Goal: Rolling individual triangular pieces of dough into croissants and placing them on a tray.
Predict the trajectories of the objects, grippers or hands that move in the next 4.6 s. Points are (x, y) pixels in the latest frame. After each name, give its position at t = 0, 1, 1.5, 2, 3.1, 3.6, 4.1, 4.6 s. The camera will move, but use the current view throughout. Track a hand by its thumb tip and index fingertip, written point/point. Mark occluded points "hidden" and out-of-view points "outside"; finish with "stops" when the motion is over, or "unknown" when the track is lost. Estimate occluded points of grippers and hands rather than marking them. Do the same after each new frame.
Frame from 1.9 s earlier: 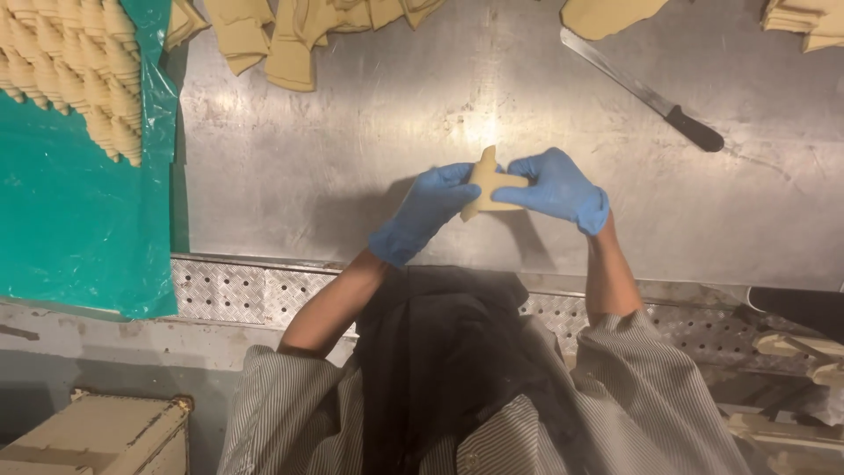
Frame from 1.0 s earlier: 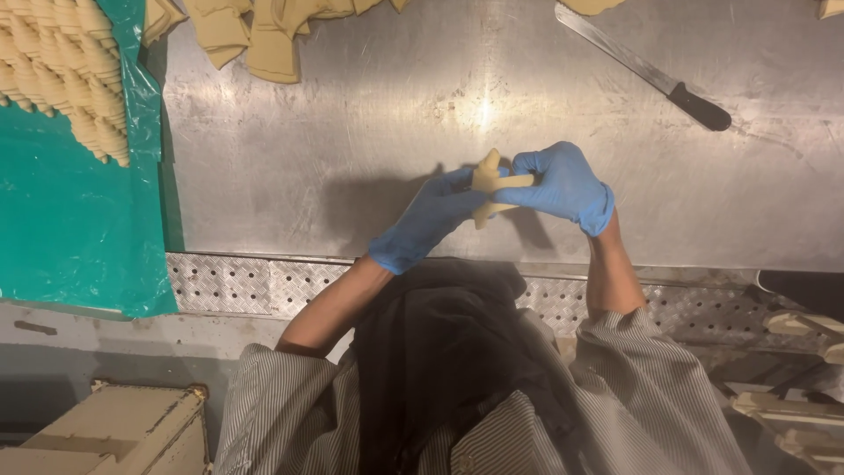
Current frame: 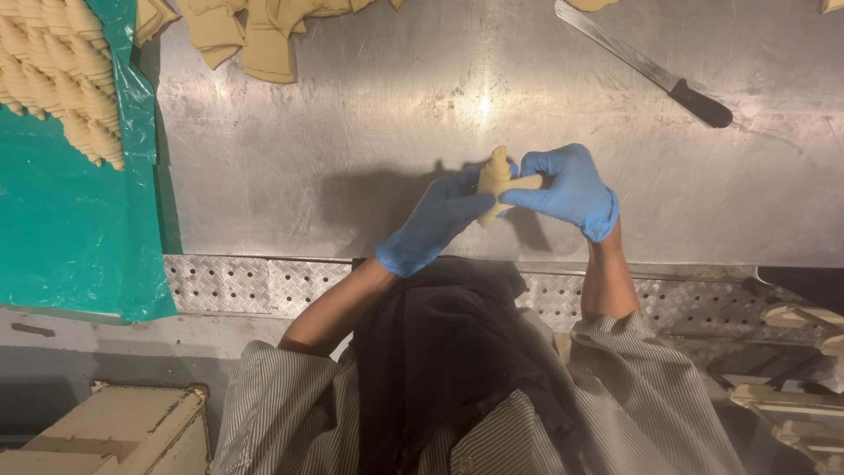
rolled dough croissant: (494, 185) (495, 185) (490, 180) (482, 182) (445, 178) (254, 154) outside outside
left hand: (492, 200)/(510, 175) (488, 197)/(507, 175) (488, 198)/(508, 172) (480, 194)/(500, 173) (449, 190)/(465, 159) (286, 175)/(298, 137) (73, 140)/(47, 115) (79, 113)/(51, 83)
right hand: (504, 197)/(521, 188) (511, 190)/(527, 190) (507, 188)/(524, 189) (504, 184)/(519, 188) (478, 167)/(483, 171) (304, 133)/(295, 109) (236, 110)/(238, 83) outside

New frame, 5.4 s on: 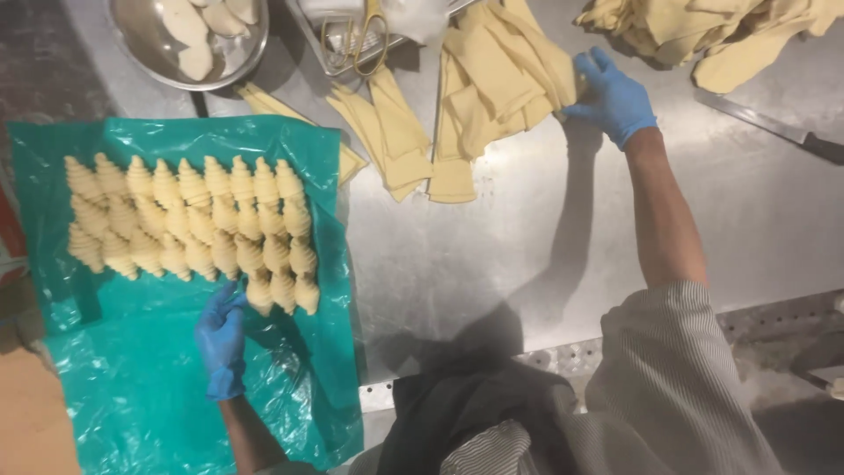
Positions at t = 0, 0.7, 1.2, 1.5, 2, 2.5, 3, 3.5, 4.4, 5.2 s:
dough triangle / croissant: (551, 71) (548, 66) (572, 103) (572, 103) (591, 62) (718, 129) (650, 340) (651, 372) (654, 358) (639, 353)
left hand: (240, 307)/(232, 283) (376, 306)/(345, 274) (520, 303)/(523, 283) (525, 302)/(524, 277) (574, 183)/(568, 143) (590, 177)/(548, 130) (583, 284)/(562, 248) (570, 294)/(576, 278) (584, 303)/(583, 292) (578, 302)/(575, 288)
right hand: (565, 111)/(582, 53) (571, 26)/(567, 34) (541, 119)/(557, 51) (545, 135)/(538, 76) (571, 54)/(567, 50) (617, 105)/(616, 93) (581, 270)/(582, 264) (591, 289)/(593, 284) (587, 300)/(590, 297) (582, 298)/(585, 291)

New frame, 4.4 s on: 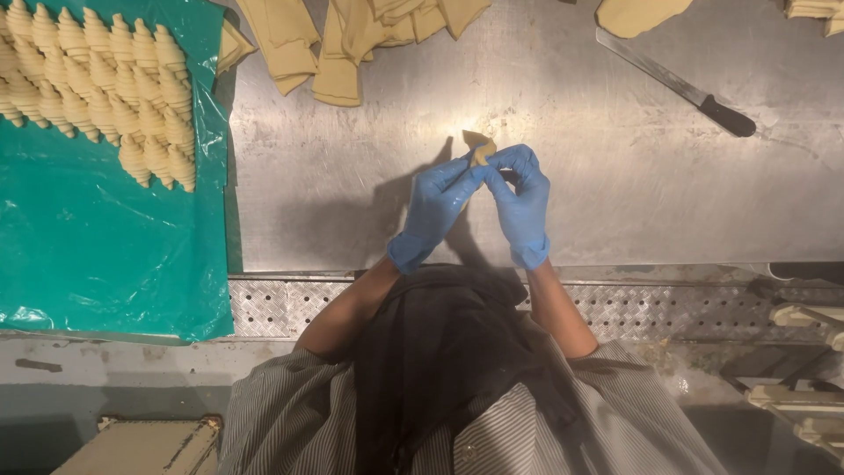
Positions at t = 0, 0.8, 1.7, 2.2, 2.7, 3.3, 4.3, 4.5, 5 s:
dough triangle / croissant: (476, 149) (468, 152) (438, 151) (378, 143) (294, 167) (440, 161) (431, 207) (430, 201) (432, 200)
flat dough triangle: hidden (479, 148) (480, 150) (519, 60) hidden hidden hidden hidden hidden
left hand: (476, 171)/(481, 165) (475, 174)/(477, 165) (415, 158)/(429, 151) (338, 172)/(352, 157) (274, 179)/(281, 167) (445, 213)/(429, 173) (416, 239)/(418, 233) (414, 244)/(408, 233) (459, 273)/(447, 231)
right hand: (480, 169)/(484, 166) (475, 167)/(479, 159) (493, 151)/(484, 152) (569, 33)/(563, 25) unknown

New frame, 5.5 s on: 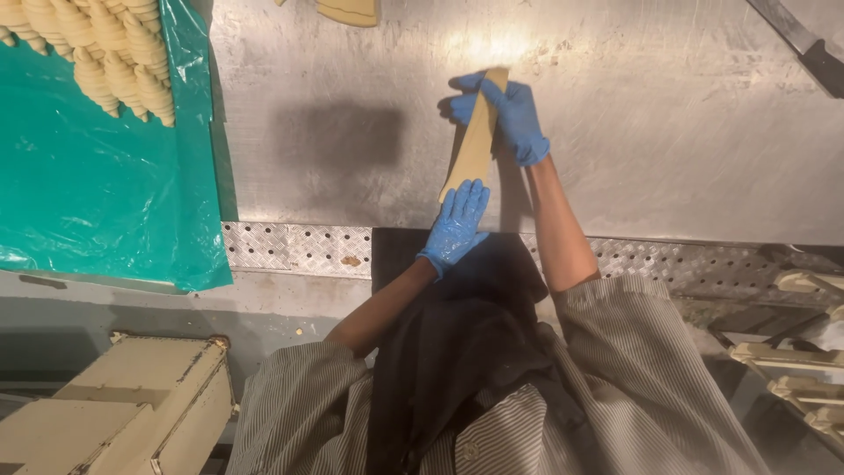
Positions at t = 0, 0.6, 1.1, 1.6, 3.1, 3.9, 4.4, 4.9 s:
dough triangle / croissant: (476, 142) (485, 97) (482, 90) (485, 114) (469, 117) (473, 108) (471, 106) (467, 116)
left hand: (488, 233)/(485, 188) (485, 222)/(487, 185) (477, 210)/(486, 181) (472, 219)/(452, 169) (461, 223)/(460, 173) (474, 213)/(464, 159) (460, 168)/(464, 154) (459, 168)/(460, 148)
right hand: (481, 81)/(460, 84) outside unknown

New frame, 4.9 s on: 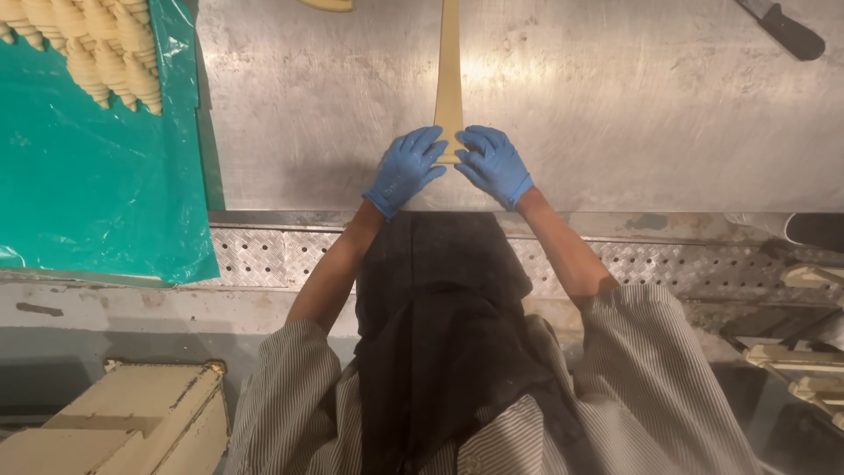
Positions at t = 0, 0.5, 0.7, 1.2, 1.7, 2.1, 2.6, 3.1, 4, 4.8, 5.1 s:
dough triangle / croissant: (448, 116) (447, 110) (449, 104) (450, 99) (454, 101) (451, 81) (468, 128) (485, 141) (526, 155) stops
left hand: (442, 170)/(442, 149) (441, 161)/(443, 141) (445, 156)/(446, 134) (448, 140)/(449, 113) (450, 124)/(460, 89) (442, 87)/(445, 67) (458, 135)/(470, 105) (471, 156)/(495, 126) (512, 161)/(534, 139) stops
right hand: (458, 170)/(460, 157) (455, 162)/(458, 143) (458, 151)/(461, 134) (453, 140)/(454, 113) (457, 127)/(465, 96) (447, 108)/(451, 51) (475, 145)/(492, 133) (496, 160)/(529, 157) (543, 162)/(569, 159) (543, 161)/(563, 153) (545, 162)/(558, 151)

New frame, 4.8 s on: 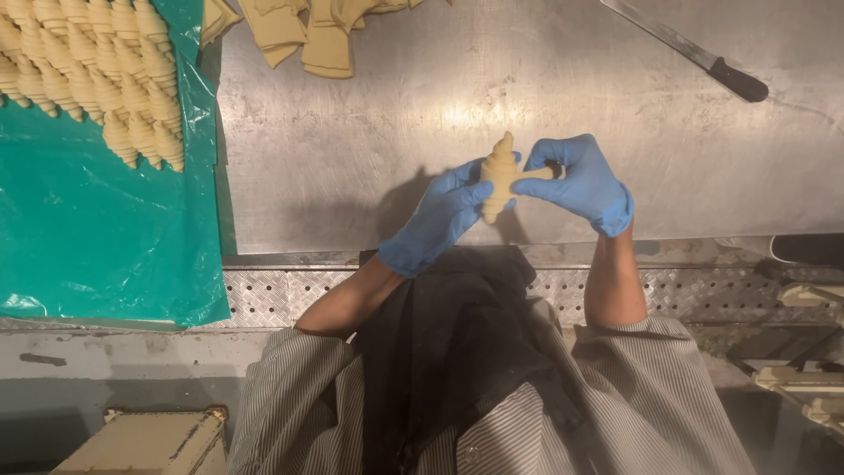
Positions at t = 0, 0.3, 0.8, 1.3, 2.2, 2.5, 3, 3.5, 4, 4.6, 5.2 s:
dough triangle / croissant: (500, 178) (499, 178) (505, 182) (501, 184) (495, 180) (468, 173) (206, 162) (94, 113) (89, 140) stops
flat dough triangle: hidden hidden hidden hidden hidden hidden outside outside outside outside (461, 125)
left hand: (488, 188)/(506, 168) (487, 184)/(508, 166) (487, 186)/(507, 164) (496, 195)/(514, 162) (489, 196)/(507, 161) (450, 186)/(468, 152) (208, 170)/(208, 155) (115, 119)/(90, 99) (101, 132)/(60, 113) (292, 198)/(286, 170) (444, 199)/(447, 184)
right hand: (514, 187)/(531, 180) (516, 188)/(527, 179) (525, 179)/(540, 177) (520, 185)/(534, 179) (516, 183)/(525, 179) (481, 167)/(486, 153) (327, 142)/(314, 124) (373, 106)/(370, 98) outside outside (474, 166)/(469, 154)

